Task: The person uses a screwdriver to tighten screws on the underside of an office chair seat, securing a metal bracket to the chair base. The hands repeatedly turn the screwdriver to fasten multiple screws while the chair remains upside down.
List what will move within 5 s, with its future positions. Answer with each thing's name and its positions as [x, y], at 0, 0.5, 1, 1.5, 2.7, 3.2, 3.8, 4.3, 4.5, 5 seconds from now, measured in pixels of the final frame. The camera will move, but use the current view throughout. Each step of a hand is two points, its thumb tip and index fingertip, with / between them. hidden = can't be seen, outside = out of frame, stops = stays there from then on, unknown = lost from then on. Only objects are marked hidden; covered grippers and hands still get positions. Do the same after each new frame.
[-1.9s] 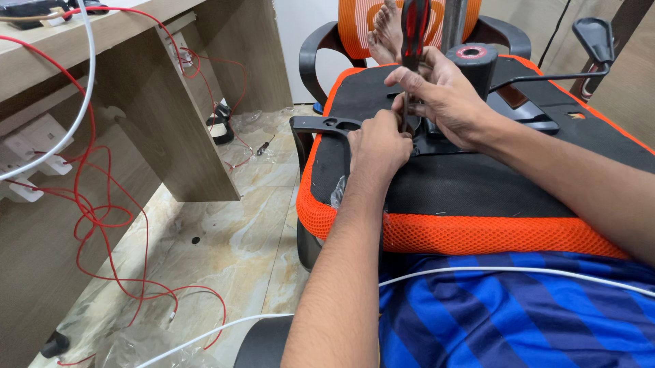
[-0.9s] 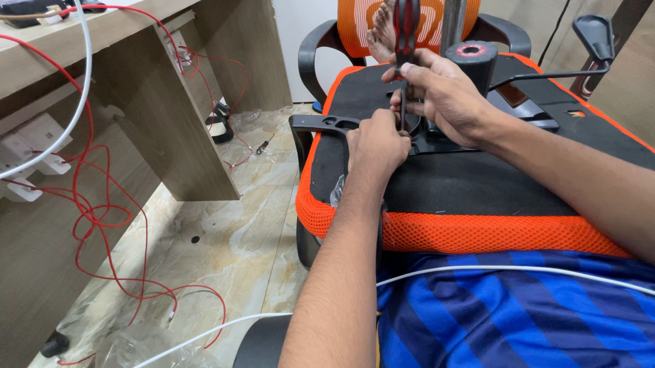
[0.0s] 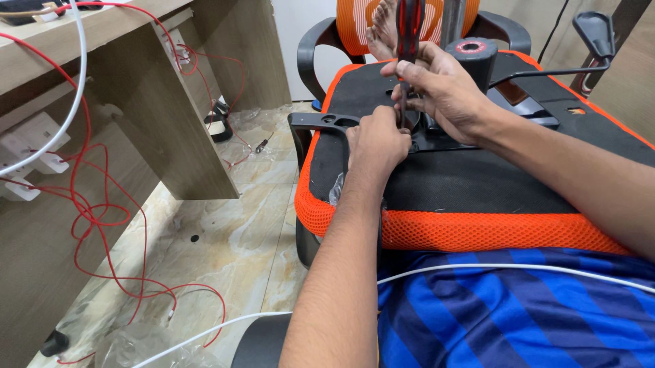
red and black screwdriver: [407, 53] [404, 52] [402, 52] [400, 54] [406, 54] [402, 56] [394, 58] [397, 59] [390, 61] [404, 50]
left hand: [405, 134]/[396, 126] [406, 134]/[394, 126] [401, 134]/[393, 125] [401, 135]/[394, 124] [408, 131]/[408, 124] [402, 136]/[398, 125] [407, 133]/[399, 124] [402, 132]/[401, 123] [399, 130]/[402, 123] [418, 41]/[387, 38]
right hand: [402, 67]/[398, 54] [402, 67]/[393, 57] [403, 65]/[388, 59] [404, 65]/[388, 62] [402, 75]/[390, 65] [407, 71]/[389, 67] [398, 76]/[389, 64] [400, 75]/[385, 69] [392, 79]/[384, 69] [405, 69]/[397, 69]

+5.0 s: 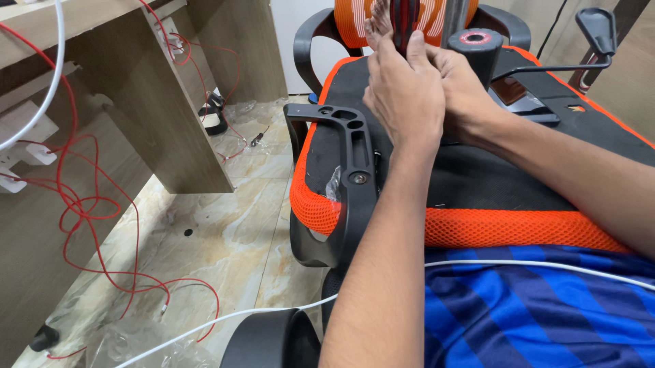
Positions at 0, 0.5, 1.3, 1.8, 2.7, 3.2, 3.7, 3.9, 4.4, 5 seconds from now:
red and black screwdriver: [403, 43] [400, 41] [409, 41] [400, 42] [412, 44] [415, 43] [487, 23] [555, 30] [566, 39] [562, 37]
left hand: [418, 34]/[386, 30] [408, 30]/[418, 35] [429, 30]/[429, 58] [423, 54]/[393, 51] [428, 40]/[429, 58] [430, 47]/[424, 45] [445, 19]/[440, 21] [507, 88]/[504, 98] [507, 119]/[509, 119] [509, 118]/[511, 116]
right hand: [404, 62]/[396, 62] [402, 119]/[397, 119] [408, 118]/[408, 126] [416, 103]/[402, 106] [409, 126]/[410, 129] [412, 81]/[403, 71] [501, 15]/[476, 24] outside/[542, 30] [582, 0]/[556, 34] [571, 3]/[555, 32]

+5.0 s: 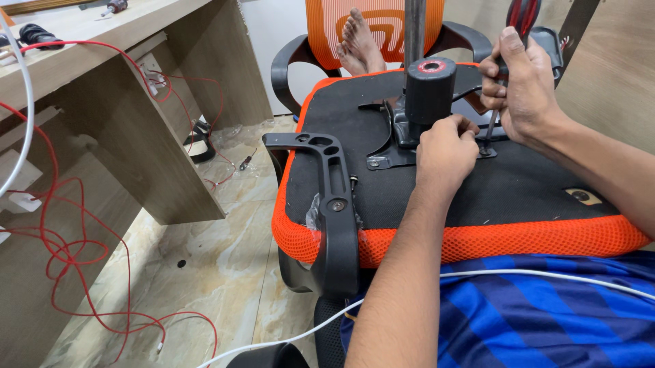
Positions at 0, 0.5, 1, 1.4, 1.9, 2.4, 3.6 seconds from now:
red and black screwdriver: [508, 59] [500, 65] [529, 65] [514, 57] [510, 55] [507, 62] [494, 68]
left hand: [470, 134]/[473, 131] [470, 133]/[472, 132] [468, 134]/[472, 132] [495, 130]/[493, 123] [490, 137]/[494, 129] [495, 136]/[491, 126] [493, 129]/[490, 127]
right hand: [511, 30]/[502, 54] [502, 33]/[491, 49] [526, 15]/[525, 58] [520, 21]/[505, 49] [489, 9]/[506, 48] [512, 12]/[517, 16] [518, 17]/[487, 38]

